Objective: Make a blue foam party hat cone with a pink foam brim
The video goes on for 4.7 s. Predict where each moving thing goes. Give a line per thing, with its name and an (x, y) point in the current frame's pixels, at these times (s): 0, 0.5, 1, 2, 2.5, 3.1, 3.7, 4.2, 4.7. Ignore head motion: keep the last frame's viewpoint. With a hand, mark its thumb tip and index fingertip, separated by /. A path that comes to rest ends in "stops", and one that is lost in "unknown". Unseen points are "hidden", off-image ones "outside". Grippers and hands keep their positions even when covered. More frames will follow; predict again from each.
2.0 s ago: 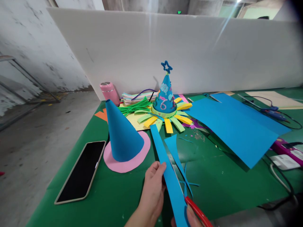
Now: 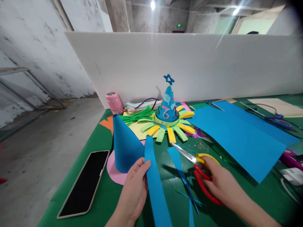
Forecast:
red and yellow scissors: (198, 162) (193, 181) hidden hidden (223, 184) (201, 161) (184, 153) stops
long blue foam strip: (154, 181) (145, 186) (149, 183) (156, 180) (166, 175) (166, 152) (173, 154) (171, 154) (166, 162)
tapered blue foam offcut: (178, 163) (178, 162) hidden hidden (226, 201) hidden hidden hidden hidden
thin blue foam trimmings: (190, 202) (194, 215) hidden hidden hidden hidden hidden hidden hidden
left hand: (152, 160)/(149, 166) (144, 166)/(141, 170) (149, 162)/(145, 167) (155, 159)/(152, 166) (163, 162)/(163, 169) (166, 147)/(163, 154) (174, 150)/(173, 156) (172, 153)/(172, 158) (163, 142)/(162, 144)
right hand: (203, 173)/(199, 161) (203, 193)/(194, 183) unknown

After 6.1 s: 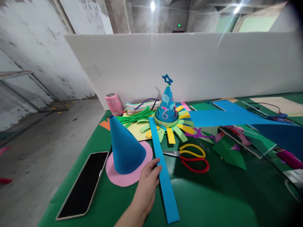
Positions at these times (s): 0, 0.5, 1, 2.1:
long blue foam strip: (162, 165) (161, 165) (159, 164) (170, 140)
left hand: (163, 164)/(161, 158) (159, 162)/(159, 158) (157, 160)/(157, 156) (167, 150)/(162, 129)

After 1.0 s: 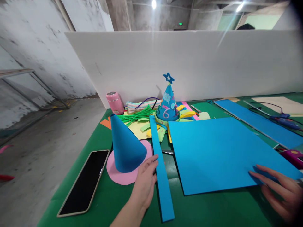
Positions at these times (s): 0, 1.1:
long blue foam strip: (160, 163) (171, 139)
left hand: (158, 159)/(158, 155) (168, 148)/(163, 128)
right hand: (261, 184)/(250, 174) (177, 151)/(172, 141)

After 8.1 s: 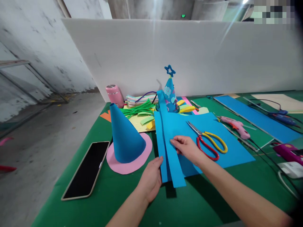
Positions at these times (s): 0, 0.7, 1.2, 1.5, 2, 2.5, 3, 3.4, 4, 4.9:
long blue foam strip: (169, 140) (162, 143) (161, 142) stops
left hand: (166, 156)/(170, 154) (165, 164)/(169, 163) (165, 163)/(169, 162) (168, 165)/(172, 163) (168, 166)/(172, 162) (169, 166)/(172, 162) (167, 164)/(172, 161) (168, 165)/(172, 162) (167, 166)/(172, 160) (169, 168)/(173, 164)
right hand: (170, 139)/(173, 146) (163, 142)/(165, 148) (162, 142)/(164, 147) (162, 142)/(164, 147) (162, 142)/(164, 147) (161, 142)/(163, 147) (161, 142)/(163, 147) (161, 142)/(161, 145) (161, 143)/(160, 136) (165, 157)/(159, 148)

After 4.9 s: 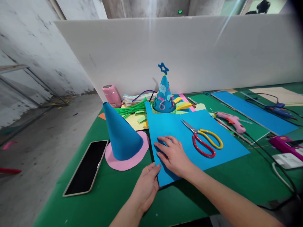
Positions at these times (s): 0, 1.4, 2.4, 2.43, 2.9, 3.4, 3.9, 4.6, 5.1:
long blue foam strip: (154, 140) (155, 142) (156, 143) (156, 143) (158, 145) (157, 147) (159, 142) stops
left hand: (163, 163)/(168, 159) (159, 160)/(164, 159) (157, 158)/(161, 158) (157, 158)/(161, 158) (161, 162)/(165, 160) (159, 162)/(165, 159) (161, 162)/(166, 160) (160, 161)/(166, 162) (161, 162)/(166, 165)
right hand: (160, 152)/(154, 144) (166, 188)/(161, 179) (178, 181)/(169, 171) (179, 181)/(170, 171) (182, 181)/(175, 169) (183, 179)/(176, 168) (177, 167)/(180, 177) (172, 172)/(175, 181) (172, 172)/(175, 181)

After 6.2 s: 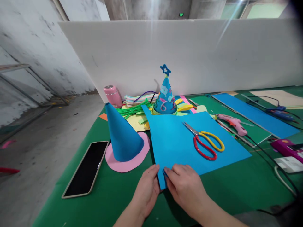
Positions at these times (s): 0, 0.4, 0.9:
right hand: (169, 174)/(164, 171) (165, 184)/(160, 172) (169, 191)/(161, 176)

